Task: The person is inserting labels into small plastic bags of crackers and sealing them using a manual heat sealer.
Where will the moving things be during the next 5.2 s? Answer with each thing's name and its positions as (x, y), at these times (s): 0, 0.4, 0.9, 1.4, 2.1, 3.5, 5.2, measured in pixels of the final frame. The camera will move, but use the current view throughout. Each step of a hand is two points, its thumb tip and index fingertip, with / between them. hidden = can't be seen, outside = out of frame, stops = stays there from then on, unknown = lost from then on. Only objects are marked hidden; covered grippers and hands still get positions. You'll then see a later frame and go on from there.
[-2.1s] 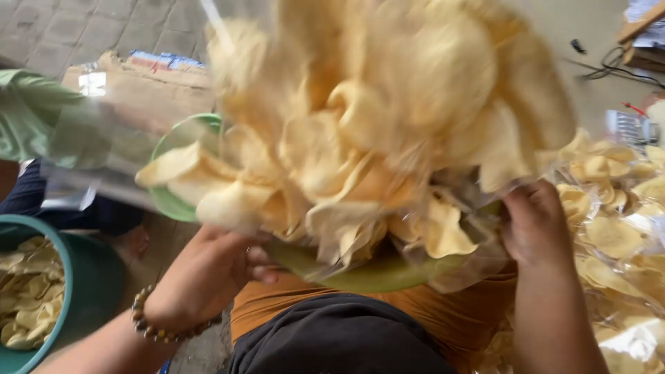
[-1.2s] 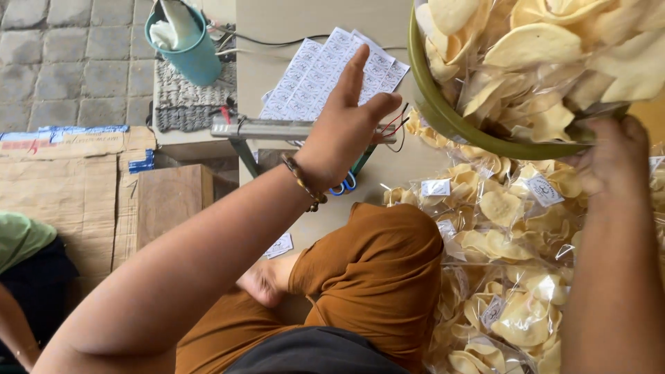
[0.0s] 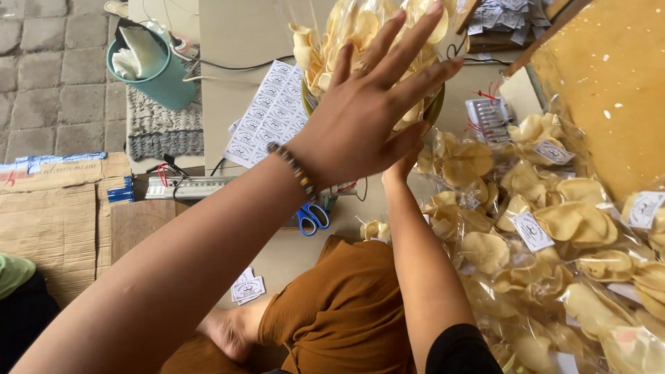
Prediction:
olive-green basin of bagged crackers: (372, 68) (364, 105) (364, 129) (367, 138) stops
small clear bag of crackers: (426, 19) (411, 38) (421, 72) (433, 77) (486, 62) (149, 365) (162, 348)
left hand: (419, 122)/(458, 60) (292, 175)/(297, 111) (186, 227)/(168, 178) (149, 256)/(124, 216) (100, 286)/(71, 255) outside/(138, 332) (139, 362)/(152, 321)
right hand: (406, 140)/(402, 139) (389, 155)/(397, 153) (385, 183)/(401, 180) (398, 210)/(415, 192) (552, 65)/(549, 61) (237, 278)/(235, 272) (592, 298)/(593, 296)

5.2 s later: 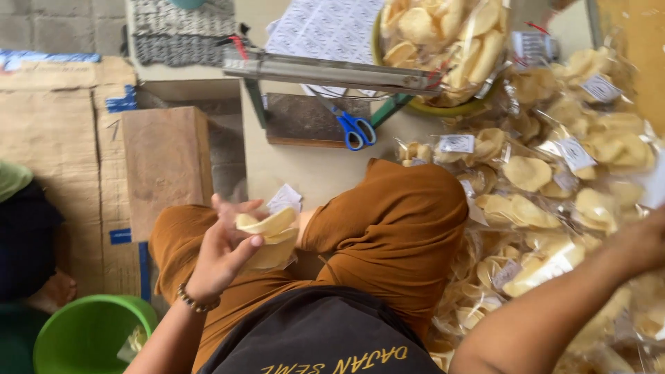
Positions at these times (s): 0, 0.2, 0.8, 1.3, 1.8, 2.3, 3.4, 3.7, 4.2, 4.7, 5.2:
small clear bag of crackers: (267, 237) (289, 232) (314, 262) (309, 267) (303, 250) (317, 245) (325, 213) (340, 156) (347, 150) stops
white printed paper label: (654, 185) (588, 198) (331, 249) (332, 249) (314, 248) (315, 257) (329, 217) (347, 152) (348, 131) stops
left hand: (262, 241)/(262, 209) (287, 240)/(287, 210) (321, 267)/(321, 227) (322, 278)/(320, 227) (311, 261)/(301, 207) (287, 231)/(290, 219) (290, 211)/(293, 197) (315, 133)/(314, 138) (313, 103)/(313, 106) stops

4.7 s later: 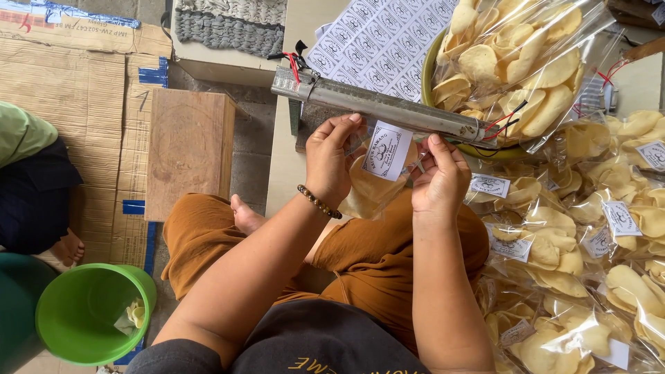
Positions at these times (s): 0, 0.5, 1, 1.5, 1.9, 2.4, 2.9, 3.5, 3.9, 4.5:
small clear bag of crackers: (380, 171) (380, 171) (379, 170) (371, 188) (369, 237) (356, 265) (359, 309) (356, 294) (357, 273) (353, 276)
white printed paper label: (387, 151) (386, 152) (387, 148) (380, 185) (371, 241) (360, 262) (344, 320) (339, 301) (343, 274) (337, 275)
left hand: (356, 118)/(356, 121) (355, 119)/(354, 121) (356, 116)/(356, 118) (357, 157)/(356, 158) (350, 215)/(351, 214) (317, 230)/(319, 225) outside/(335, 241) (373, 327)/(365, 276) (362, 292)/(357, 257) (361, 295)/(354, 254)
right hand: (438, 136)/(440, 139) (437, 137)/(440, 140) (437, 135)/(440, 138) (419, 167)/(427, 153) (395, 221)/(396, 205) (418, 243)/(431, 253) (368, 327)/(356, 276) (416, 327)/(391, 266) (396, 269)/(393, 261) (395, 278)/(390, 261)

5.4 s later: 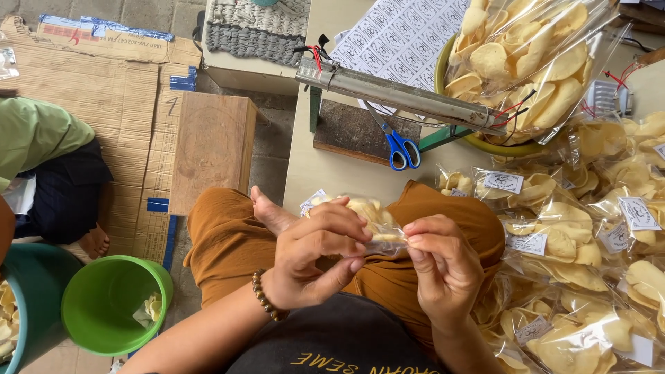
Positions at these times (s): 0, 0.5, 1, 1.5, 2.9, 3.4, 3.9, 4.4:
small clear bag of crackers: (369, 228) (375, 236) (365, 266) (380, 218) (399, 159) stops
white printed paper label: hidden hidden (352, 272) (366, 226) (396, 143) stops
left hand: (365, 263)/(360, 256) (364, 313)/(360, 311) (338, 252)/(345, 246) (349, 217)/(352, 207) (377, 101)/(376, 105) stops
right hand: (406, 247)/(411, 245) (417, 304)/(417, 299) (407, 274)/(408, 271) (410, 234)/(415, 229) (450, 119)/(451, 123) stops

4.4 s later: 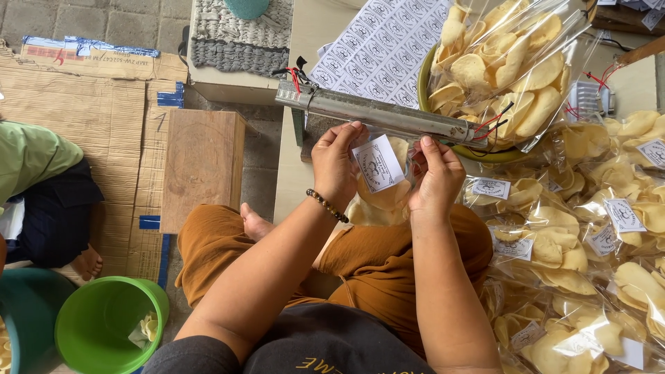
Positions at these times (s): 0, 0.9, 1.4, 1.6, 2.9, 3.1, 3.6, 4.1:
small clear bag of crackers: (380, 179) (369, 205) (361, 250) (364, 258) (377, 283) (371, 273) (364, 261) (363, 260)
white printed paper label: (377, 163) (363, 210) (360, 254) (358, 263) (357, 285) (359, 276) (354, 264) (360, 265)
left hand: (354, 124)/(352, 126) (355, 181)/(351, 182) (346, 225)/(345, 222) (340, 226)/(341, 225) (370, 298)/(382, 252) (355, 281)/(379, 246) (367, 262)/(354, 232) (364, 276)/(350, 233)
right hand: (429, 138)/(430, 141) (401, 176)/(411, 160) (384, 227)/(373, 222) (403, 231)/(392, 229) (451, 309)/(405, 259) (417, 267)/(415, 260) (402, 264)/(403, 259) (402, 262)/(406, 255)

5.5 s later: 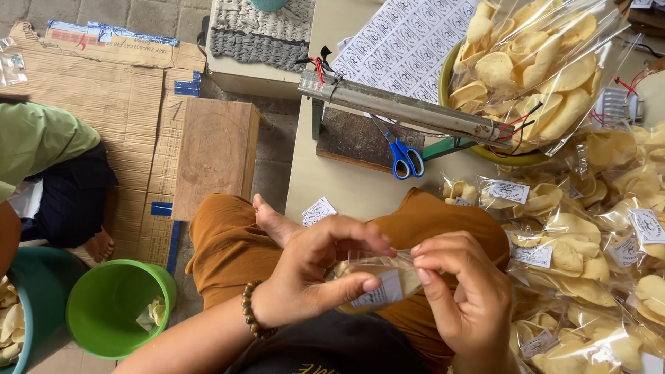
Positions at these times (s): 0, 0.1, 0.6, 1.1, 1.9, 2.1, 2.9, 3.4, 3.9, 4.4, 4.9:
small clear bag of crackers: (374, 280) (380, 289) (392, 208) (396, 184) (395, 175) stops
white printed paper label: (377, 289) (385, 289) (398, 203) (396, 169) (393, 160) stops
left hand: (374, 281)/(373, 251) (377, 270)/(385, 241) (387, 164)/(398, 159) (380, 127)/(381, 129) (377, 120)/(377, 123) stops
right hand: (418, 270)/(419, 266) (420, 265)/(421, 260) (448, 173)/(445, 168) (448, 143)/(446, 148) (447, 136)/(445, 139) stops

